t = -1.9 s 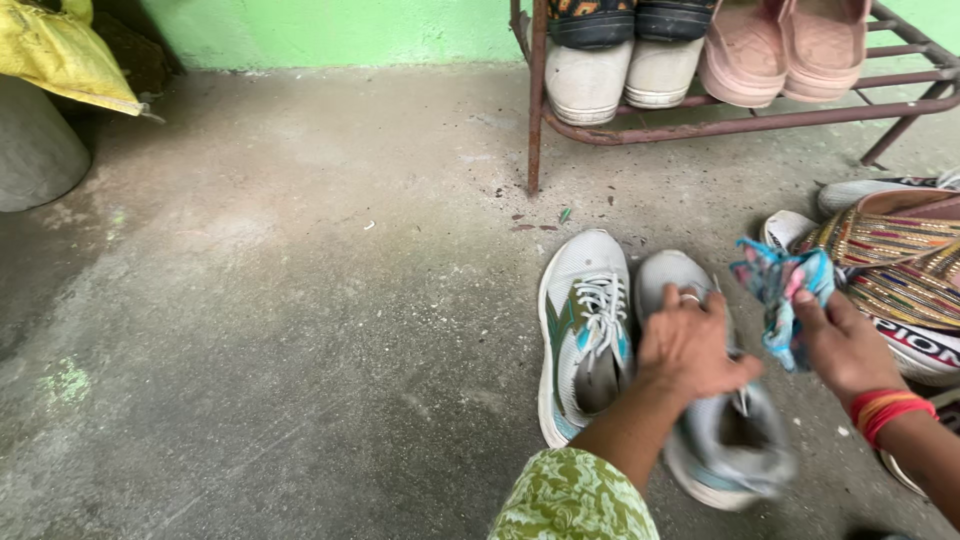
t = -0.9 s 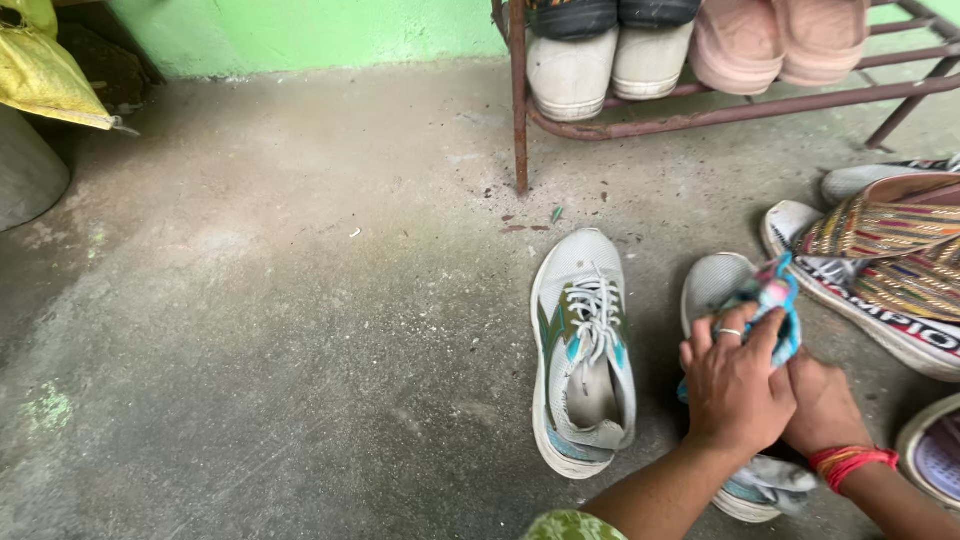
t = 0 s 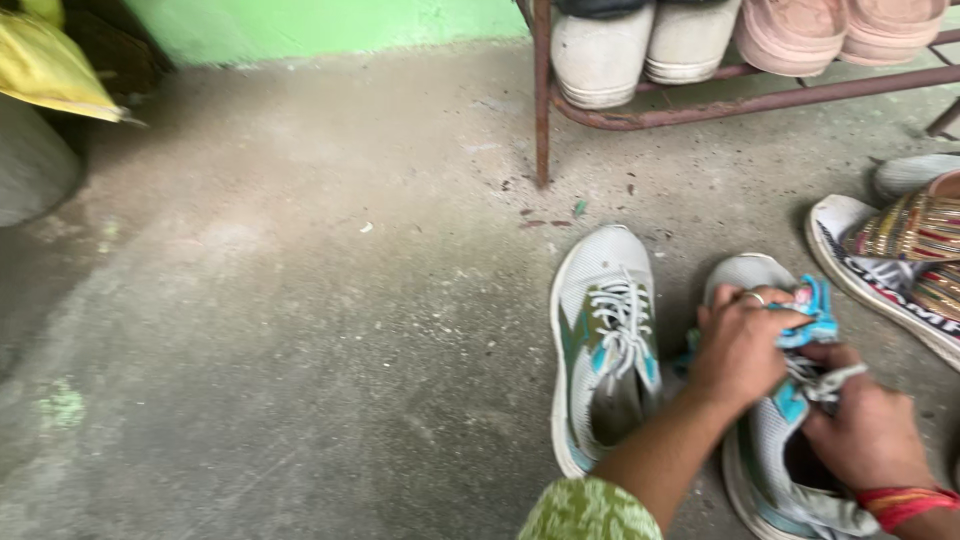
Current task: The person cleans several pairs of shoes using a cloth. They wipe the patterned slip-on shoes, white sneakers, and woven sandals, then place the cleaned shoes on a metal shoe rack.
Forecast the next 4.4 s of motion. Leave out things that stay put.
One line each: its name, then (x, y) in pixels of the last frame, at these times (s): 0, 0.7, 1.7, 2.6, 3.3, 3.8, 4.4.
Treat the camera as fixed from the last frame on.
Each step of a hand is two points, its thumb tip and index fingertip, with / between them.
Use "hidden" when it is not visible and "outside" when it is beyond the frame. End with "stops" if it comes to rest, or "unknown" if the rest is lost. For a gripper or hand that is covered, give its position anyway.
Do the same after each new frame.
blue floral cloth: (807, 315) (753, 244) (769, 293) (771, 257) (831, 315) (822, 352) (787, 320)
white and green sneaker: (780, 405) (788, 403) (786, 416) (797, 419) (815, 406) (832, 410) (815, 400)
left hand: (785, 350)/(808, 327) (729, 254)/(724, 227) (744, 314)/(735, 315) (735, 278)/(719, 258) (779, 341)/(769, 308) (799, 416)/(748, 360) (745, 371)/(719, 338)
right hand: (803, 400)/(813, 355) (799, 394)/(816, 351) (793, 398)/(802, 350) (804, 391)/(805, 341) (847, 369)/(848, 346) (860, 399)/(873, 351) (856, 408)/(853, 331)

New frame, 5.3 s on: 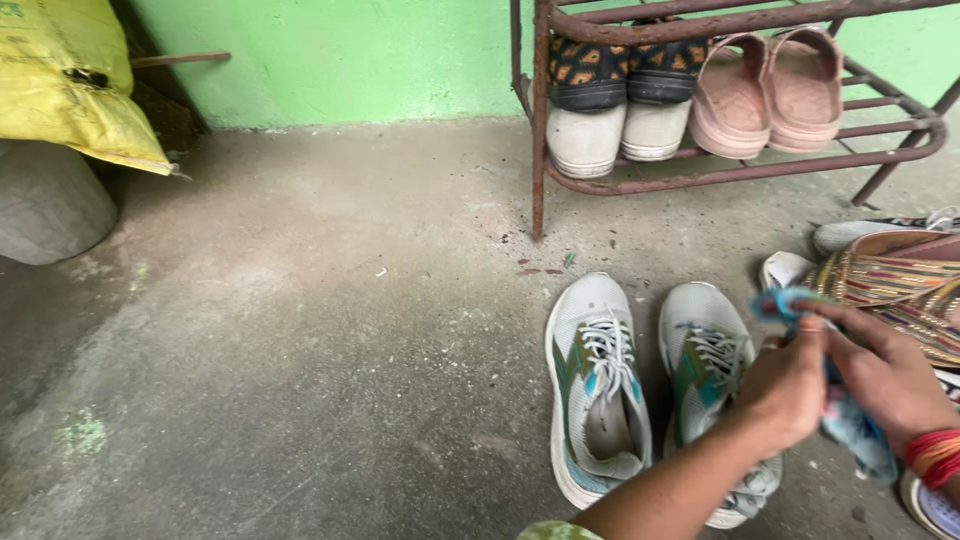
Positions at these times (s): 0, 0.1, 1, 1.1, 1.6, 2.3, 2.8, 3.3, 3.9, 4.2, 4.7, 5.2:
blue floral cloth: (833, 382) (848, 376) (846, 351) (811, 335) (832, 308) (827, 307) (848, 308) (914, 288) (922, 261) (889, 281) (843, 248) (824, 262)
white and green sneaker: (711, 382) (711, 382) (740, 357) (786, 398) (807, 400) (824, 405) (815, 401) (839, 384) (848, 374) (810, 399) (794, 374) (770, 377)
left hand: (821, 326)/(803, 357) (820, 353)/(794, 353) (820, 368)/(792, 365) (768, 302)/(763, 324) (806, 310)/(771, 340) (810, 308)/(784, 343) (803, 297)/(782, 343) (851, 262)/(826, 293) (870, 272)/(821, 331) (828, 266)/(822, 319) (805, 255)/(785, 289) (769, 241)/(760, 284)
right hand: (834, 331)/(811, 312) (850, 340)/(829, 324) (878, 329)/(854, 313) (850, 327)/(842, 312) (802, 291)/(788, 288) (839, 318)/(828, 328) (844, 320)/(829, 322) (874, 285)/(871, 288) (889, 289)/(892, 270) (890, 338)/(908, 293) (859, 293)/(893, 243) (826, 306)/(855, 245)

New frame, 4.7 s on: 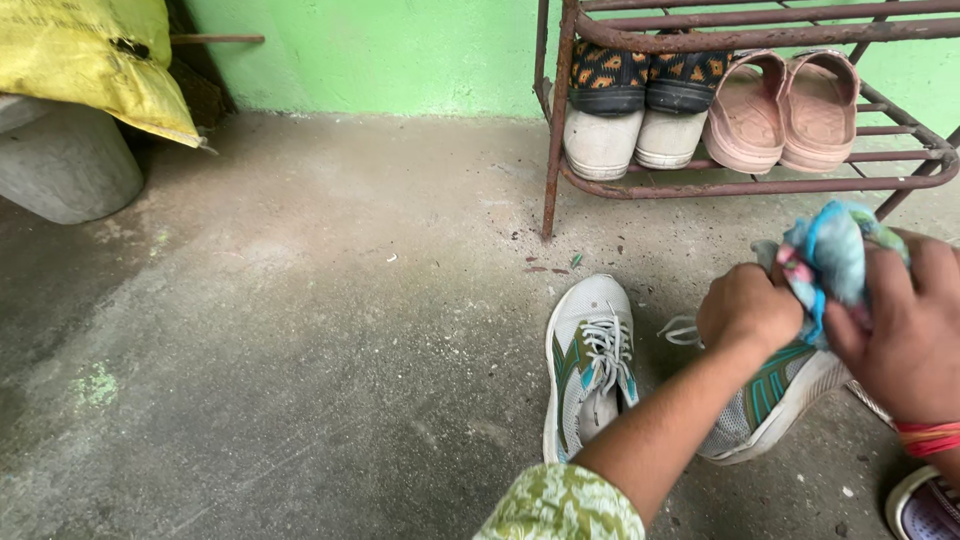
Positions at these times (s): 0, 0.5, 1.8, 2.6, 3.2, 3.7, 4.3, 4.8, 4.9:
blue floral cloth: (828, 262) (808, 274) (777, 393) (856, 353) (826, 342) (757, 350) (847, 389) (834, 368) (825, 372)
white and green sneaker: (773, 382) (750, 385) (724, 301) (724, 389) (714, 401) (709, 418) (727, 422) (740, 475) (737, 476)
left hand: (792, 268)/(771, 301) (759, 252)/(748, 296) (771, 346)/(748, 331) (752, 354)/(764, 366) (724, 360)/(760, 365) (779, 392)/(781, 402) (789, 420)/(747, 352) (749, 469)/(710, 401) (745, 464)/(729, 383)
right hand: (840, 307)/(875, 261) (807, 316)/(839, 258) (781, 444)/(783, 384) (837, 402)/(879, 359) (815, 426)/(829, 326) (781, 433)/(767, 365) (861, 391)/(844, 379) (864, 372)/(839, 363) (853, 374)/(834, 369)

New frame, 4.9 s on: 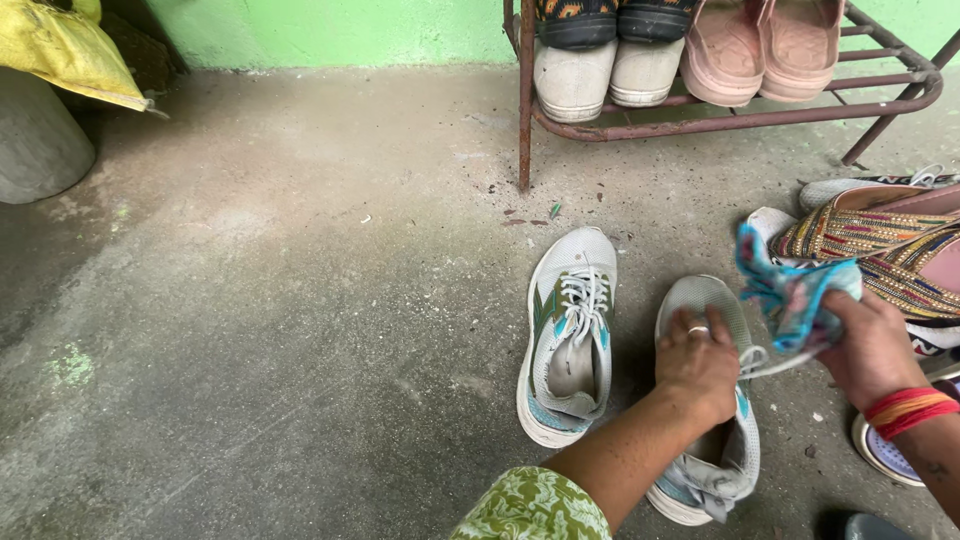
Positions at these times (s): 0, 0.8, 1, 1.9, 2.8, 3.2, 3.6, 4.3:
blue floral cloth: (795, 295) (692, 304) (709, 314) (685, 298) (677, 287) (722, 300) (689, 282) (673, 275)
white and green sneaker: (708, 402) (687, 391) stops
left hand: (715, 390)/(701, 314) (691, 351)/(688, 332) (697, 354)/(690, 331) (692, 359)/(686, 343) (689, 355)/(679, 331) (688, 352)/(678, 322) (686, 341)/(675, 315) (684, 339)/(680, 285)
right hand: (821, 295)/(803, 292) (728, 344)/(707, 287) (731, 356)/(716, 319) (712, 337)/(698, 299) (694, 319)/(693, 299) (736, 294)/(756, 313) (702, 320)/(704, 293) (683, 302)/(686, 281)

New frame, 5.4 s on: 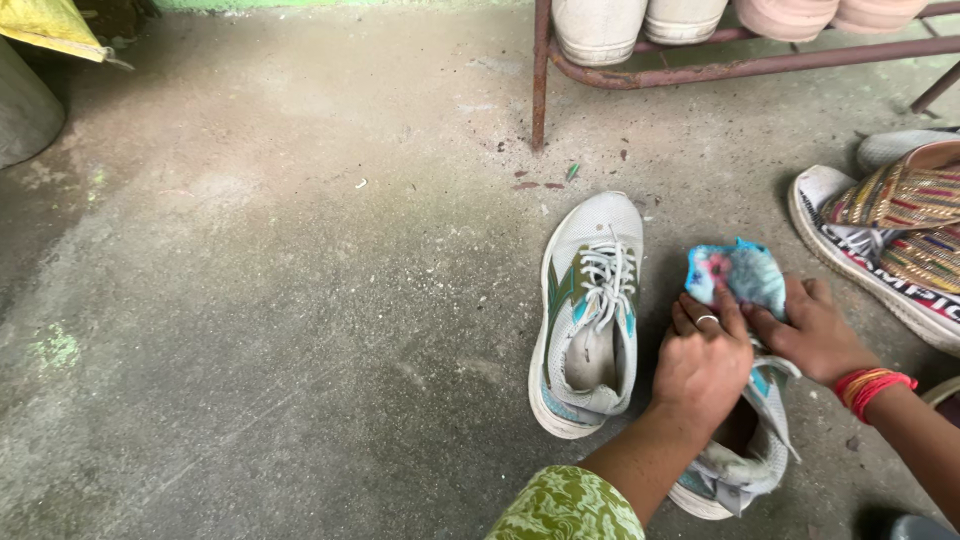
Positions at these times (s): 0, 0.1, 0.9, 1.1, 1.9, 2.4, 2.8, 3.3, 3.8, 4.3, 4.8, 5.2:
blue floral cloth: (738, 278) (745, 281) (775, 314) (759, 316) (807, 277) (695, 210) (658, 259) (720, 246) (666, 254) (762, 232) (670, 225) (623, 252)
white and green sneaker: (735, 393) (744, 397) (728, 393) (721, 399) (782, 364) stops
white and green sneaker: (586, 312) (586, 312) (586, 312) (586, 312) (648, 362) (644, 359) (638, 368) (647, 371) (649, 363) (658, 352) (665, 354) (655, 354)
left hand: (722, 332)/(713, 280) (724, 332)/(714, 284) (734, 411)/(730, 315) (679, 363)/(700, 270) (673, 353)/(666, 263) (657, 346)/(635, 287) (669, 339)/(618, 264) (676, 351)/(625, 266) (680, 342)/(630, 259) (660, 324)/(632, 271) (612, 316)/(619, 285) (593, 323)/(598, 293)
right hand: (756, 318)/(772, 291) (760, 316)/(772, 295) (752, 388)/(771, 317) (745, 405)/(757, 314) (811, 345)/(834, 261) (717, 252)/(719, 190) (708, 309)/(681, 279) (761, 246)/(749, 233) (690, 299)/(676, 270) (802, 239)/(780, 241) (677, 266)/(699, 218) (665, 303)/(654, 239)

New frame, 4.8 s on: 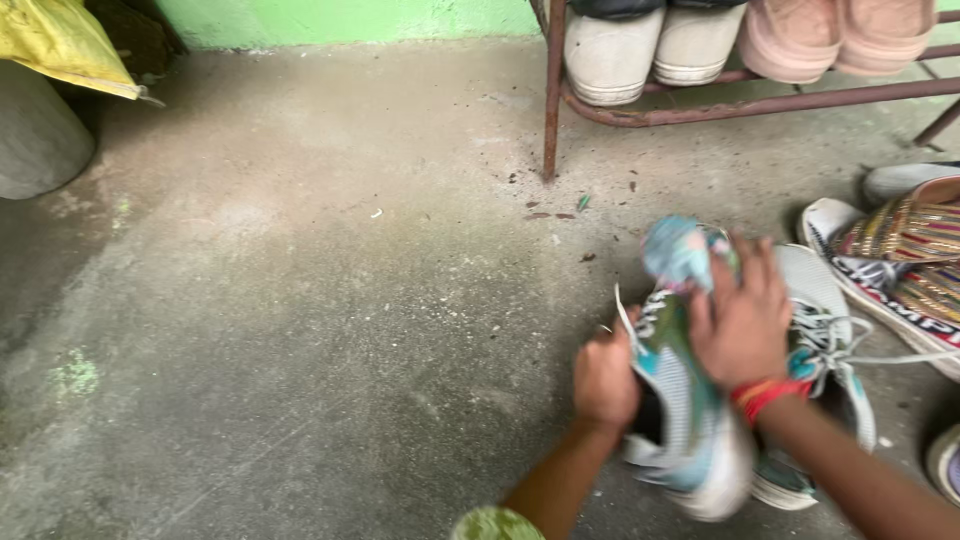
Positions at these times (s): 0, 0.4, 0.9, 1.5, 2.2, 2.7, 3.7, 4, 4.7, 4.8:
blue floral cloth: (682, 255) (638, 281) (623, 321) (660, 351) (763, 230) (814, 207) (772, 205) (775, 204) (813, 192) (819, 184)
white and green sneaker: (682, 382) (671, 382) (673, 388) (673, 365) (753, 380) (755, 358) (779, 387) (753, 418) (771, 424) (750, 426)
left hand: (627, 343)/(632, 313) (607, 349)/(611, 320) (613, 353)/(616, 333) (621, 308)/(616, 312) (692, 259)/(645, 231) (876, 263)/(788, 300) (753, 205)/(752, 258) (796, 222)/(775, 273) (772, 199)/(786, 266) (766, 198)/(782, 270)
right hand: (691, 295)/(711, 248) (680, 332)/(668, 269) (665, 368)/(655, 310) (682, 405)/(682, 342) (761, 329)/(783, 239) (817, 287)/(819, 248) (814, 189)/(837, 231) (760, 254)/(737, 187) (814, 215)/(813, 193) (808, 248)/(808, 208)

